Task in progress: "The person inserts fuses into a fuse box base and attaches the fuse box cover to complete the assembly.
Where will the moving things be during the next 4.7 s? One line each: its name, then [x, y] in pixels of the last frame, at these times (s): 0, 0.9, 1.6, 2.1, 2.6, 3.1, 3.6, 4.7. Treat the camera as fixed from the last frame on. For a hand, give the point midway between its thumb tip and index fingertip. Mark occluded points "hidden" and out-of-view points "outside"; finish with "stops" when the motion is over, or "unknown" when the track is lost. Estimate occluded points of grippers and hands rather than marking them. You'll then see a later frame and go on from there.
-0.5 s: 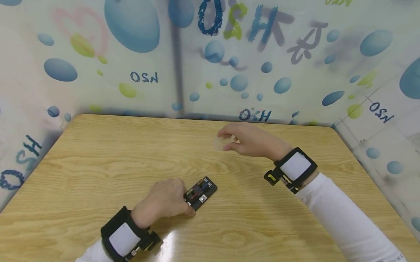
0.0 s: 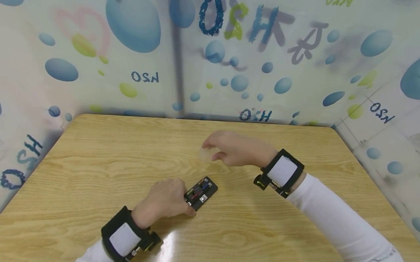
clear plastic fuse box cover: [209, 154] [195, 179] [194, 187] [194, 193] stops
right hand: [204, 153] [194, 178] [194, 185] [195, 191] stops

